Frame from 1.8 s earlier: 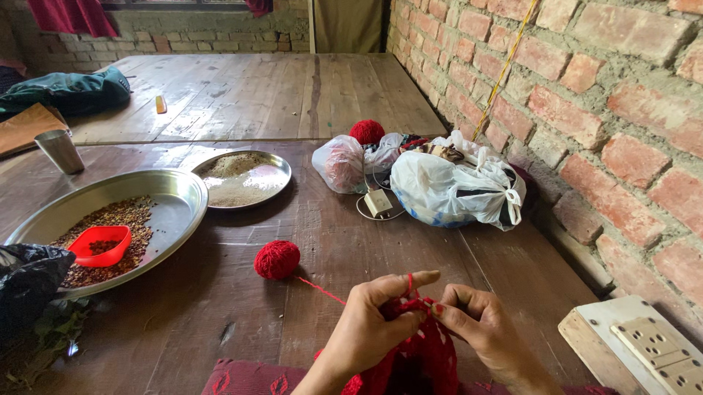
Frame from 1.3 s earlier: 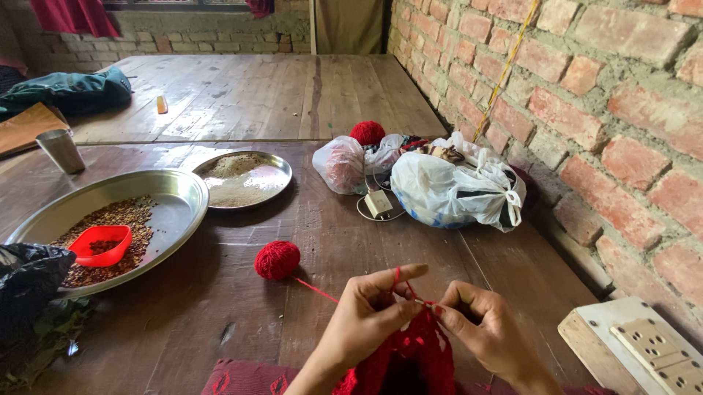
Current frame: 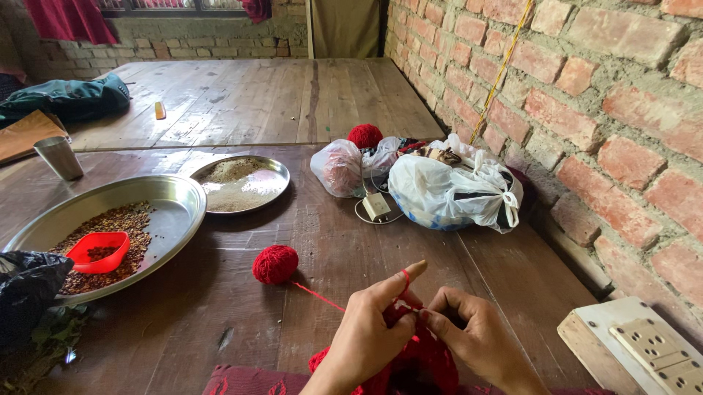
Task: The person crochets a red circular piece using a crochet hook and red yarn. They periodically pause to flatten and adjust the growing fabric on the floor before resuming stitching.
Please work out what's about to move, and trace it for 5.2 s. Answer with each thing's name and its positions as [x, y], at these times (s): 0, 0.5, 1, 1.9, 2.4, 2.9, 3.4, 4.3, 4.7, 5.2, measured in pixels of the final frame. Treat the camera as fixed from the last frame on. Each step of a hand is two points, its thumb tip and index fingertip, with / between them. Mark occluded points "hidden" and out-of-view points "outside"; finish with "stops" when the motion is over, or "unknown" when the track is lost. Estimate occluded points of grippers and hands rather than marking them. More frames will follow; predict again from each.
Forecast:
red crocheted circular piece: [413, 360] [414, 360] [413, 361] [417, 360] [410, 349] [404, 353] [391, 366] [410, 359] [403, 362] [397, 369]
metal crochet hook: [411, 308] [410, 310] [405, 309] hidden hidden [426, 298] [429, 319] [432, 308] [427, 302] [440, 317]
left hand: [403, 319]/[419, 261] [402, 315]/[420, 258] [403, 318]/[419, 262] [418, 311]/[432, 270] [414, 310]/[413, 261] [410, 310]/[415, 270] [399, 336]/[406, 325] [416, 329]/[427, 324] [406, 326]/[414, 321] [400, 337]/[404, 337]
right hand: [425, 314]/[430, 328] [424, 317]/[426, 329] [421, 317]/[425, 328] [423, 311]/[425, 322] [432, 301]/[425, 314] [431, 303]/[433, 301] [440, 322]/[448, 328] [441, 305]/[441, 326] [438, 309]/[442, 309] [453, 317]/[454, 333]

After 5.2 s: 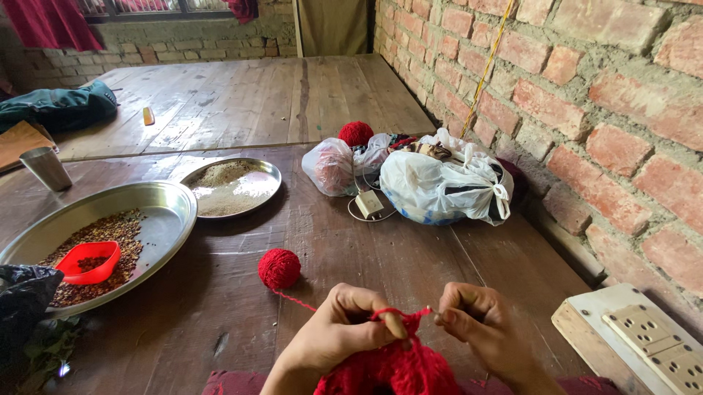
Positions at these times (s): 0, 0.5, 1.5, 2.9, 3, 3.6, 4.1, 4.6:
red crocheted circular piece: [390, 366] [398, 361] [391, 346] [392, 350] [391, 350] [383, 356] [386, 360] [395, 366]
metal crochet hook: [433, 312] [417, 299] [418, 293] [418, 291] [418, 289] [437, 281] [443, 323] [417, 311]
left hand: [392, 334]/[396, 334] [407, 323]/[413, 318] [394, 301]/[390, 300] [400, 310]/[400, 305] [399, 307]/[396, 306] [387, 315]/[401, 314] [353, 267]/[368, 239] [386, 296]/[389, 258]
right hand: [446, 312]/[448, 328] [429, 305]/[428, 316] [429, 302]/[427, 309] [425, 300]/[425, 309] [425, 301]/[422, 305] [439, 306]/[434, 300] [445, 332]/[445, 322] [458, 334]/[454, 322]

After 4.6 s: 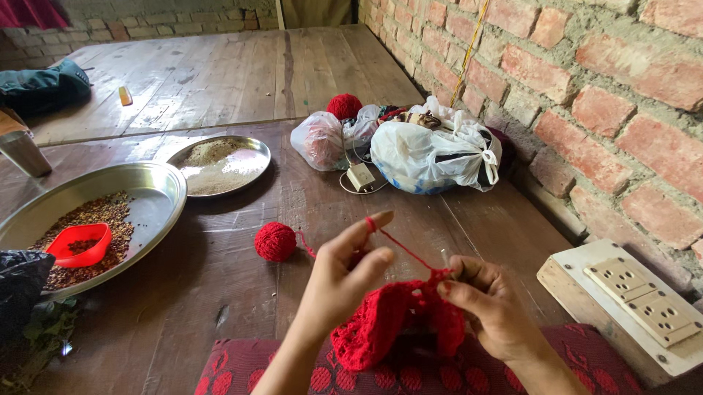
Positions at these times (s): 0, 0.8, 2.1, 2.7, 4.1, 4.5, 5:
red crocheted circular piece: [395, 320] [392, 318] [363, 270] [363, 279] [371, 275] [375, 262] [375, 259]
metal crochet hook: [414, 268] [368, 246] [298, 242] [301, 240] [303, 237] [309, 226] [307, 224]
left hand: [386, 254]/[387, 220] [387, 250]/[380, 247] [307, 236]/[306, 241] [310, 231]/[308, 235] [313, 228]/[310, 231] [316, 220]/[312, 221] [314, 218]/[311, 219]
right hand: [452, 288]/[449, 278] [380, 263]/[385, 259] [348, 266]/[344, 242] [361, 270]/[371, 233] [382, 221]/[386, 213] [396, 212]/[390, 207] [404, 207]/[395, 203]

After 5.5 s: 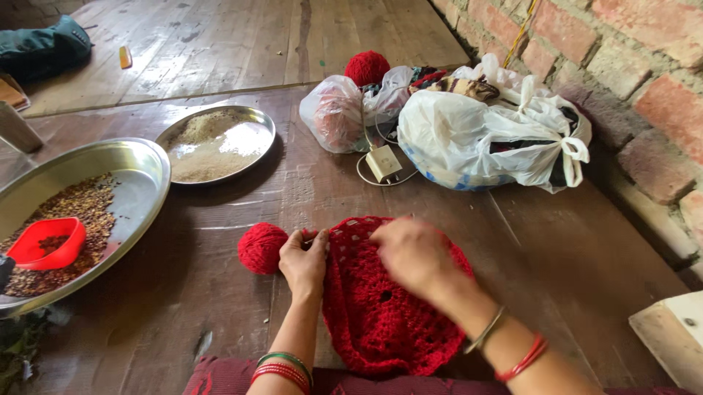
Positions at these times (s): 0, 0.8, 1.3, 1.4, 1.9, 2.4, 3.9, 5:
red crocheted circular piece: [390, 298] [388, 298] [392, 294] [389, 294] [390, 289] [394, 294] [394, 281] [393, 389]
metal crochet hook: [311, 239] [328, 221] stops
left hand: [323, 233]/[315, 237] [317, 230]/[310, 244] [368, 279]/[351, 236] [364, 287]/[350, 238] [333, 269]/[318, 224] [327, 269]/[317, 235] [322, 265]/[323, 245] outside
right hand: [382, 244]/[375, 236] [398, 242]/[384, 238] [385, 254]/[390, 221] [399, 240]/[409, 211] [417, 231]/[411, 220] [430, 221]/[437, 210] [419, 255]/[421, 246] [649, 362]/[590, 308]

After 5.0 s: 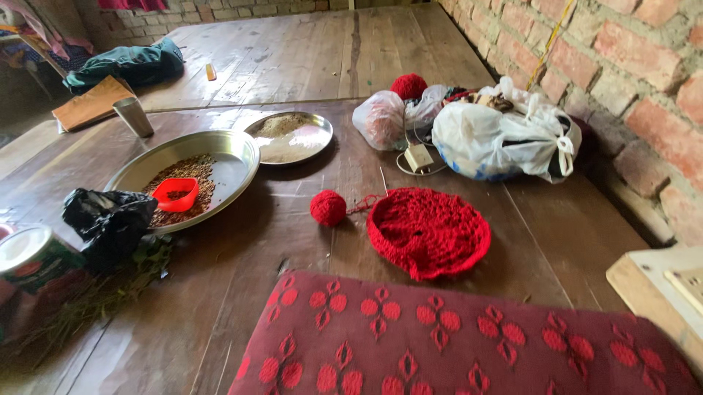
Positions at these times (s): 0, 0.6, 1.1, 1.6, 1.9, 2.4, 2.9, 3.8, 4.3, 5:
red crocheted circular piece: [427, 232] [427, 232] [427, 232] [427, 232] [425, 239] [416, 238] [410, 244] [410, 244] [410, 244] [412, 237]
left hand: [439, 297]/[428, 274] outside/[424, 345] [466, 380]/[440, 318] [461, 251]/[434, 211] [416, 219]/[386, 202] [412, 237]/[386, 215] [348, 242]/[333, 237] [361, 293]/[346, 292] [400, 248]/[396, 233] [407, 255]/[401, 237]
right hand: [533, 200]/[518, 193] [544, 265]/[525, 248] [529, 280]/[511, 264] [514, 283]/[497, 272] [417, 194]/[416, 181] [416, 244]/[424, 216] [404, 293]/[408, 287] [398, 299]/[400, 292] [413, 239]/[409, 234] [404, 249]/[404, 242]

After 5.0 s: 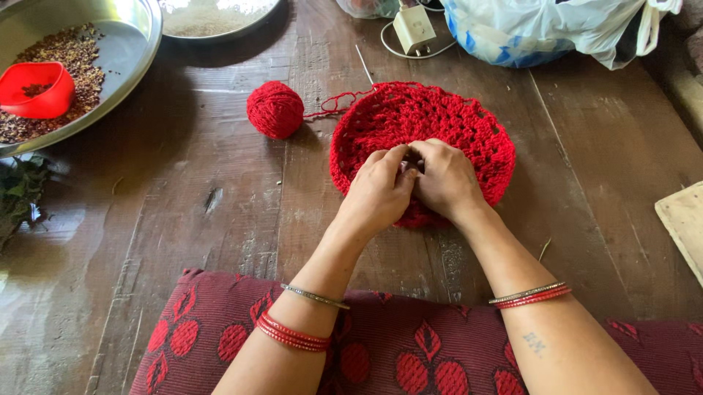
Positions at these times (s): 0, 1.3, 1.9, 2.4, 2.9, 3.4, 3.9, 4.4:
red crocheted circular piece: [423, 145] [424, 200] [411, 210] [414, 213] [419, 213] [418, 212] [421, 231] [414, 222]
metal crochet hook: [365, 66] [365, 66] [365, 66] [385, 80] [399, 104] [389, 94] [412, 137] [415, 131]
left hand: [413, 172]/[404, 145] [373, 139]/[372, 126] [336, 124]/[343, 111] [366, 155]/[372, 153] [384, 171]/[378, 136] [362, 142]/[370, 118] [407, 158]/[416, 135] [398, 127]/[410, 136]
right hand: [408, 161]/[407, 151] [396, 191]/[396, 189] [424, 95]/[410, 84] [401, 105]/[404, 91] [406, 108]/[406, 101] [397, 102]/[399, 100] [417, 170]/[418, 149] [424, 147]/[418, 129]

